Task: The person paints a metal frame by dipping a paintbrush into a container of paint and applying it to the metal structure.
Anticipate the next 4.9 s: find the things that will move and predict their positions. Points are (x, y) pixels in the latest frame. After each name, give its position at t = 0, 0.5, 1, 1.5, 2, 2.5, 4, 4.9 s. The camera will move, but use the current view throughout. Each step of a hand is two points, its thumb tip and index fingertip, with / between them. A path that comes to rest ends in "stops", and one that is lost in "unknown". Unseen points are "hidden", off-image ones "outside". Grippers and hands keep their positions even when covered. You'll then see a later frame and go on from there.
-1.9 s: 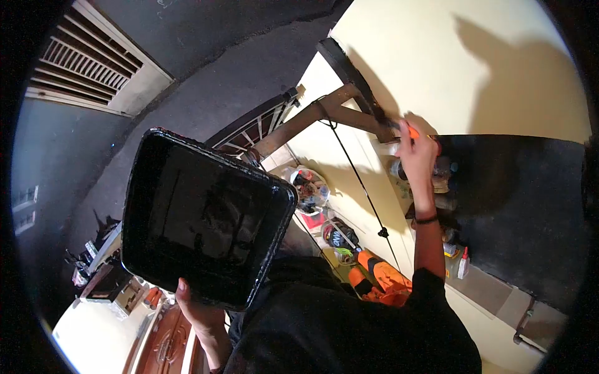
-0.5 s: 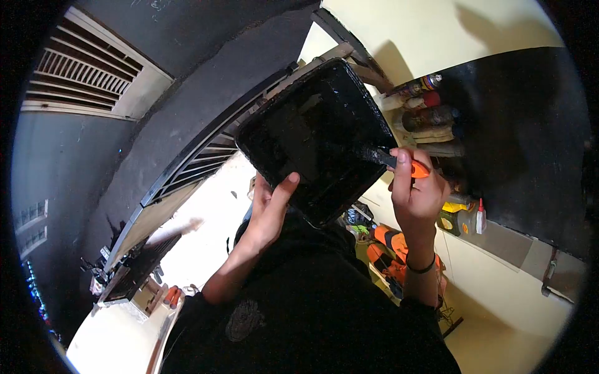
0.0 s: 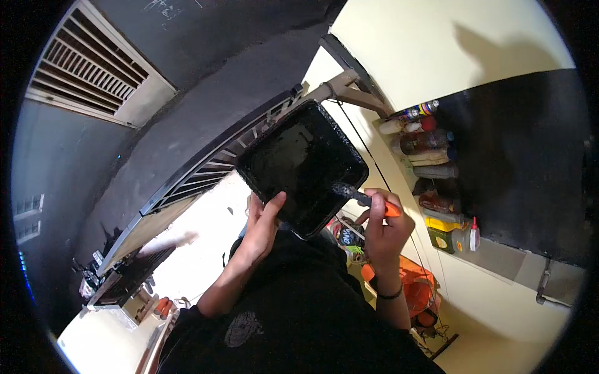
black square paint container: (301, 168) (283, 143) (258, 156) (248, 158) (241, 161) (239, 161) (242, 160) (242, 165)
orange-handled paintbrush: (365, 199) (385, 129) (370, 78) (363, 75) (361, 71) (369, 68) (366, 78) (372, 82)
left hand: (281, 197)/(273, 175) (263, 172)/(256, 157) (234, 191)/(235, 178) (226, 194)/(225, 181) (218, 200)/(216, 186) (216, 200)/(215, 183) (214, 200)/(219, 184) (214, 205)/(214, 190)
right hand: (381, 197)/(371, 196) (424, 134)/(403, 130) (382, 69)/(374, 73) (375, 68)/(370, 70) (368, 66)/(365, 69) (376, 65)/(373, 66) (378, 70)/(372, 75) (377, 81)/(376, 81)

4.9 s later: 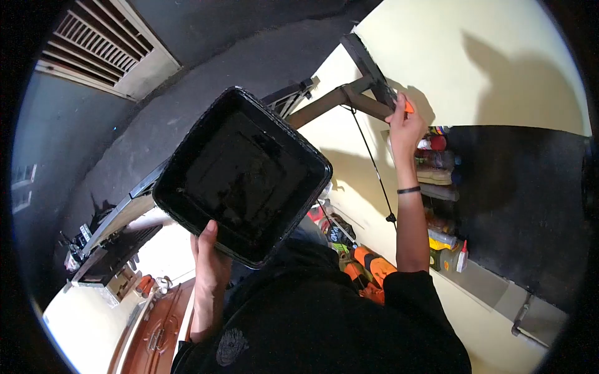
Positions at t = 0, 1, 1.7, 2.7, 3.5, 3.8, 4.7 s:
black square paint container: (242, 177) (248, 172) (248, 174) (260, 174) (260, 180) stops
orange-handled paintbrush: (394, 98) (402, 94) (408, 95) (419, 132) (420, 132) (419, 120) (401, 92)
left hand: (210, 223)/(209, 199) (209, 216)/(216, 196) (216, 219)/(215, 197) (215, 218)/(224, 197) (211, 225)/(225, 205) (213, 224)/(228, 204) (221, 227)/(222, 204)
right hand: (400, 98)/(398, 97) (410, 90)/(409, 91) (412, 96)/(414, 93) (423, 129)/(422, 127) (425, 127)/(423, 125) (421, 115)/(420, 116) (403, 87)/(403, 89)

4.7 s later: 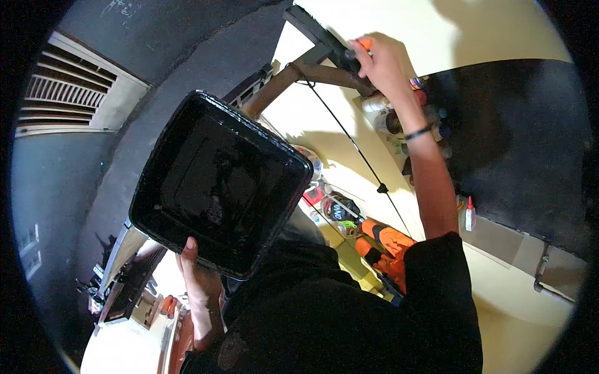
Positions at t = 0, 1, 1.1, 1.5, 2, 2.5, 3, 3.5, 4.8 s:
black square paint container: (220, 184) (210, 180) (207, 179) (213, 177) (225, 173) (231, 177) (230, 182) (234, 177) (219, 200)
orange-handled paintbrush: (354, 50) (377, 76) (386, 88) (392, 96) (399, 95) (401, 101) (396, 97) (393, 107) (291, 207)
left hand: (187, 243)/(190, 217) (169, 238)/(185, 213) (169, 237)/(186, 211) (177, 232)/(183, 207) (186, 222)/(195, 201) (189, 230)/(198, 204) (192, 233)/(196, 208) (193, 230)/(200, 205) (206, 239)/(195, 205)
right hand: (354, 44)/(356, 46) (374, 72)/(378, 66) (387, 84)/(388, 80) (394, 94)/(393, 90) (403, 95)/(401, 91) (402, 97)/(400, 98) (397, 99)/(397, 94) (393, 110)/(392, 105) (292, 196)/(292, 193)

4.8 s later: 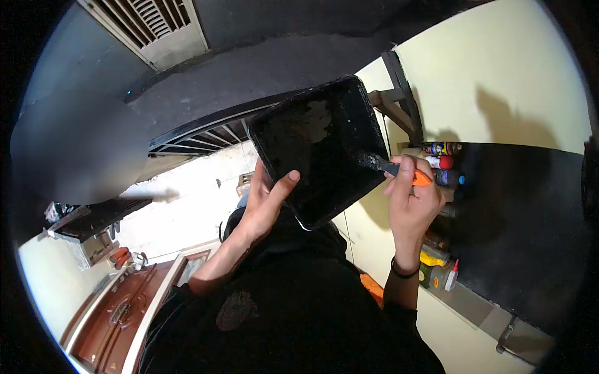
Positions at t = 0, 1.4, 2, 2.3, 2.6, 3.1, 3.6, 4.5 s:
black square paint container: (318, 150) (339, 111) (304, 114) (276, 117) (269, 120) (269, 122) (268, 120) (275, 119)
orange-handled paintbrush: (393, 169) (450, 144) (438, 125) (423, 101) (430, 113) (413, 98) (413, 115) (422, 124)
left hand: (293, 173)/(281, 147) (313, 124)/(304, 120) (263, 132)/(274, 129) (231, 143)/(247, 135) (227, 148)/(242, 139) (226, 149)/(239, 141) (222, 146)/(237, 138) (234, 144)/(242, 135)
right hand: (402, 160)/(396, 161) (470, 150)/(455, 143) (445, 120)/(440, 127) (434, 97)/(426, 101) (442, 110)/(434, 112) (426, 97)/(417, 99) (422, 117)/(418, 116) (428, 127)/(424, 123)

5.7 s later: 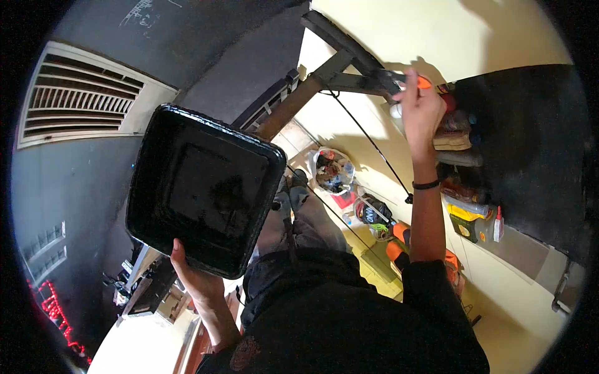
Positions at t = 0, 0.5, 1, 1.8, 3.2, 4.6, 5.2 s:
black square paint container: (206, 190) (206, 184) (214, 178) (215, 187) (199, 186) (202, 180) (206, 185)
orange-handled paintbrush: (401, 79) (389, 105) (396, 113) (404, 95) (357, 84) (389, 80) (385, 76)
left hand: (172, 243)/(188, 218) (172, 234)/(189, 209) (178, 228)/(196, 202) (178, 237)/(197, 211) (164, 239)/(181, 214) (168, 232)/(185, 205) (170, 242)/(185, 213)
right hand: (410, 72)/(404, 77) (389, 111)/(388, 105) (399, 118)/(397, 113) (406, 92)/(406, 89) (364, 83)/(359, 81) (403, 75)/(390, 75) (386, 79)/(385, 75)

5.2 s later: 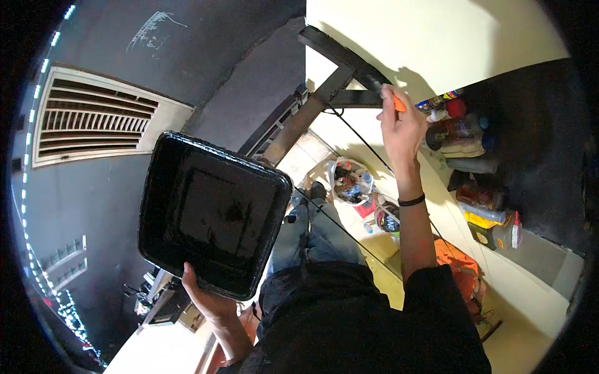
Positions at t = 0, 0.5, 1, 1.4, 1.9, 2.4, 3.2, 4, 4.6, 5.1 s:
black square paint container: (214, 214) (211, 229) (249, 238) (217, 285) (196, 317) (227, 299) (299, 265) (337, 217) (230, 253) (211, 279)
orange-handled paintbrush: (384, 92) (411, 109) (353, 232) (227, 315) (216, 327) (269, 324) (405, 285) (425, 221) (356, 128) (335, 110)
left hand: (182, 267)/(196, 239) (189, 277)/(201, 253) (244, 273)/(240, 256) (221, 310)/(211, 289) (208, 337)/(194, 315) (228, 315)/(226, 290) (288, 287)/(283, 255) (316, 252)/(305, 226) (220, 301)/(229, 277) (212, 321)/(213, 301)
right hand: (385, 95)/(384, 91) (414, 107)/(415, 100) (399, 232)/(372, 219) (227, 320)/(225, 310) (210, 332)/(214, 322) (266, 339)/(272, 316) (420, 302)/(413, 273) (458, 220)/(435, 210) (365, 131)/(360, 123) (344, 105)/(339, 98)

